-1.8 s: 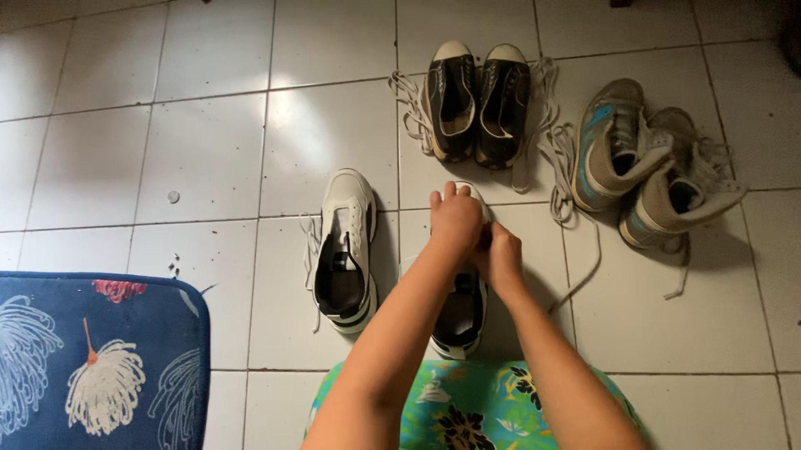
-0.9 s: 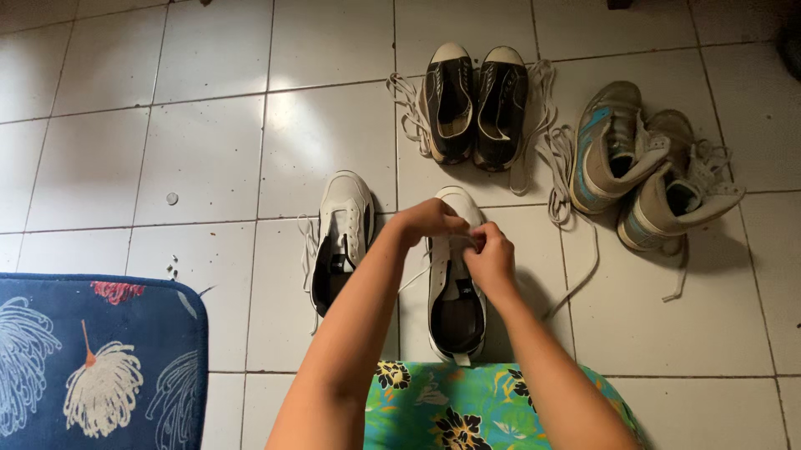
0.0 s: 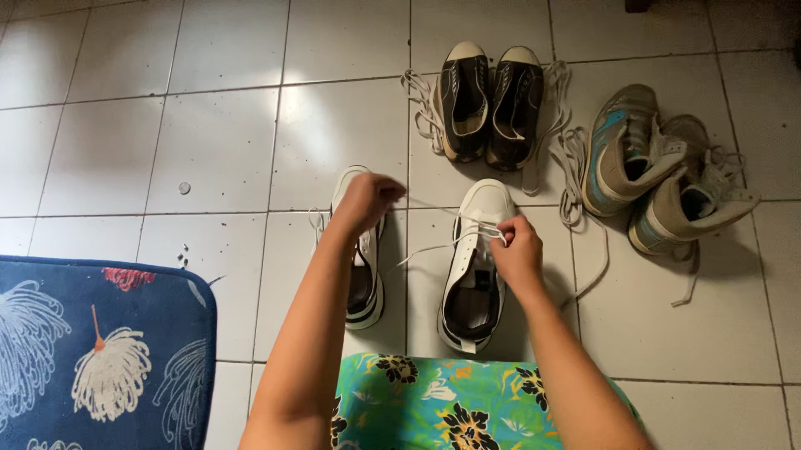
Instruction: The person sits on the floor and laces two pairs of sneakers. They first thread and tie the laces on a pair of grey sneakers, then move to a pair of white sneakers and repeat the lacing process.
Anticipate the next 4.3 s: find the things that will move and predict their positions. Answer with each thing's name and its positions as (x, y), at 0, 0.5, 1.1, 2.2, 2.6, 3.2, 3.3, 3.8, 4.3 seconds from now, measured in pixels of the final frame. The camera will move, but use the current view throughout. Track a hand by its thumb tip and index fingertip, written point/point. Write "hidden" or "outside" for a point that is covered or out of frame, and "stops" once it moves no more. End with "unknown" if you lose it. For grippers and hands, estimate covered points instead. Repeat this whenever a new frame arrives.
white shoelace: (461, 221) (430, 221) (426, 227) (462, 214) (460, 208) (458, 205) (456, 204) (454, 210) (474, 229)
left hand: (398, 193)/(403, 190) (368, 217)/(373, 212) (379, 236)/(383, 221) (462, 223)/(454, 219) (463, 224)/(456, 214) (460, 229)/(447, 203) (461, 230)/(448, 209) (461, 234)/(452, 233) (460, 240)/(447, 232)
right hand: (498, 238)/(503, 229) (455, 262)/(450, 261) (449, 240)/(446, 209) (489, 228)/(493, 221) (478, 238)/(477, 228) (468, 241)/(468, 228) (467, 242)/(469, 230) (469, 242)/(470, 233) (505, 218)/(504, 215)

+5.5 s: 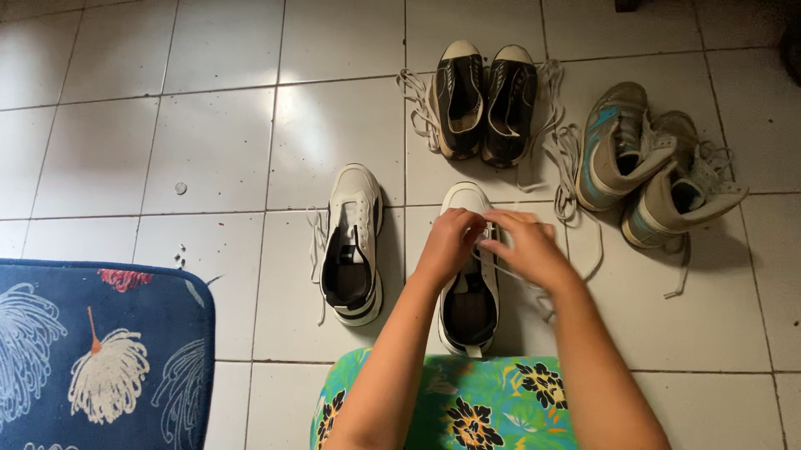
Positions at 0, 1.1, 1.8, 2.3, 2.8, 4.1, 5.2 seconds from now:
white shoelace: (493, 238) (495, 220) (485, 221) (483, 227) (451, 221) (472, 239) (438, 233)
left hand: (479, 231)/(480, 225) (462, 233)/(463, 229) (469, 243)/(467, 237) (465, 247)/(469, 239) (404, 199)/(405, 192) (466, 233)/(456, 229) (389, 229)/(391, 226)
right hand: (489, 239)/(489, 218) (502, 229)/(501, 224) (481, 233)/(486, 231) (470, 247)/(477, 225) (474, 244)/(480, 234) (481, 246)/(477, 232) (459, 240)/(456, 221)

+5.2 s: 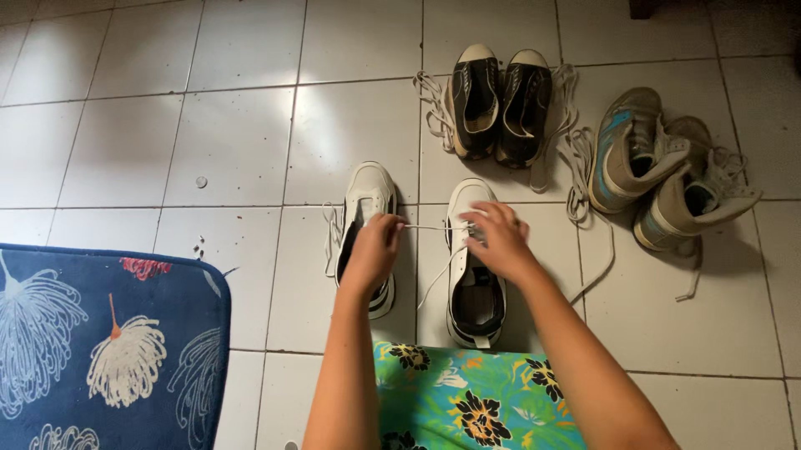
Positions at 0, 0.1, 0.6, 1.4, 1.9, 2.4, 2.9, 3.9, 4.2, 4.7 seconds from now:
white shoelace: (448, 230) (447, 233) (461, 234) (461, 227) (464, 229) (459, 230) (467, 233) (461, 231) (461, 230) (453, 226)
left hand: (400, 224)/(402, 221) (402, 231)/(406, 224) (439, 243)/(441, 238) (445, 235)/(446, 231) (446, 236)/(445, 233) (453, 240)/(447, 234) (450, 244)/(450, 243) (451, 240)/(446, 237) (454, 241)/(447, 241) (455, 243)/(452, 243)
right hand: (468, 237)/(466, 218) (456, 221)/(454, 211) (464, 194)/(464, 192) (473, 186)/(472, 184) (476, 191)/(479, 172) (473, 248)/(472, 243) (474, 245)/(470, 242) (465, 248)/(465, 238) stops

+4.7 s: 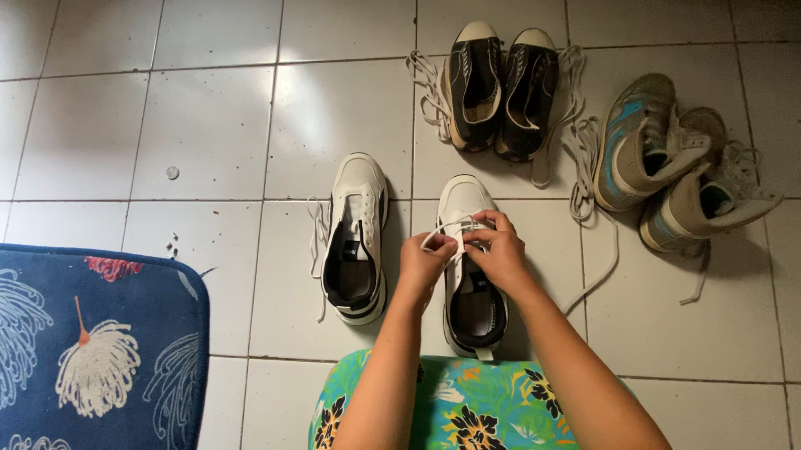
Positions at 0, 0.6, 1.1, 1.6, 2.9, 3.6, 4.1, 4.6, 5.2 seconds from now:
white shoelace: (453, 228) (467, 238) (467, 238) (451, 231) (493, 251) (497, 235) stops
left hand: (455, 245)/(452, 245) (450, 244)/(445, 240) (451, 244)/(446, 240) (454, 244)/(446, 241) (487, 238)/(488, 231) (481, 265)/(480, 261) stops
right hand: (466, 250)/(465, 240) (465, 249)/(464, 239) (465, 252)/(462, 239) (467, 249)/(469, 242) (522, 269)/(516, 259) (519, 248)/(520, 245) (506, 249)/(510, 242) (504, 254)/(511, 246) (502, 256)/(507, 249)

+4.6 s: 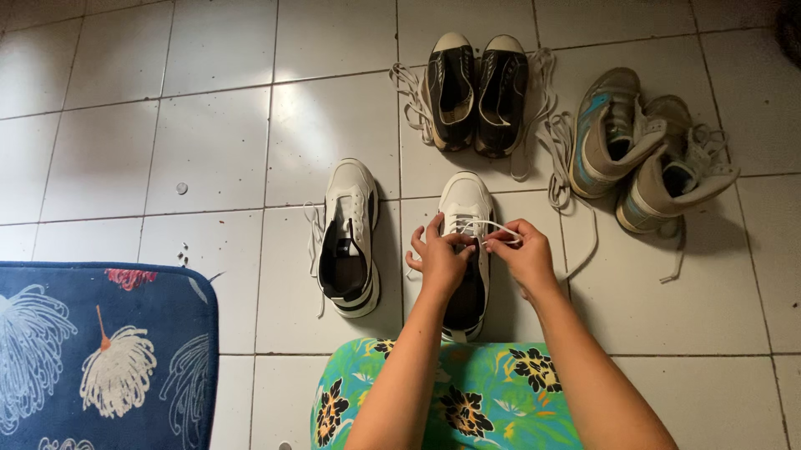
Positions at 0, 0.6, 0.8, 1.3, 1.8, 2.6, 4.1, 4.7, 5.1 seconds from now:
white shoelace: (481, 225) (480, 224) (479, 225) (476, 225) (470, 229) (471, 230) (458, 227) (453, 229) (465, 222)
left hand: (475, 253)/(471, 245) (474, 253)/(471, 245) (475, 253)/(471, 243) (470, 251)/(469, 247) (455, 251)/(452, 246) (460, 235)/(458, 232) (407, 228)/(408, 230) (432, 232)/(431, 229) (454, 232)/(453, 228)
right hand: (489, 241)/(496, 233) (488, 244)/(493, 237) (486, 242)/(491, 235) (478, 242)/(485, 231) (473, 259)/(478, 221) (474, 252)/(478, 237) (488, 234)/(486, 217) (457, 206)/(457, 200) (475, 237)/(479, 229)

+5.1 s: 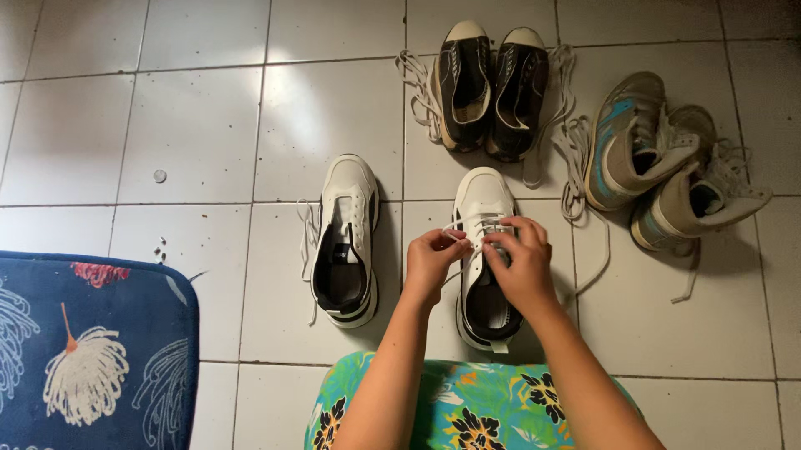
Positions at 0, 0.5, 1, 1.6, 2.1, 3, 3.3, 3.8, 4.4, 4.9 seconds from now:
white shoelace: (476, 230) (473, 230) (479, 231) (482, 237) (493, 231) (491, 239) (489, 239) (487, 239) (488, 240) (485, 246)
left hand: (464, 241)/(462, 236) (466, 246)/(461, 242) (472, 247)/(465, 242) (480, 254)/(469, 235) (487, 244)/(491, 237) (483, 245)/(480, 242) (487, 249)/(482, 246) (489, 247)/(480, 246) (492, 262)/(484, 250) (488, 265)/(481, 252)
right hand: (489, 249)/(493, 240) (488, 254)/(489, 245) (484, 260)/(484, 247) (500, 250)/(503, 246) (514, 235)/(514, 227) (495, 255)/(500, 248) (500, 252)/(502, 245) (497, 250)/(500, 244) (500, 257)/(496, 250) (497, 259)/(492, 250)

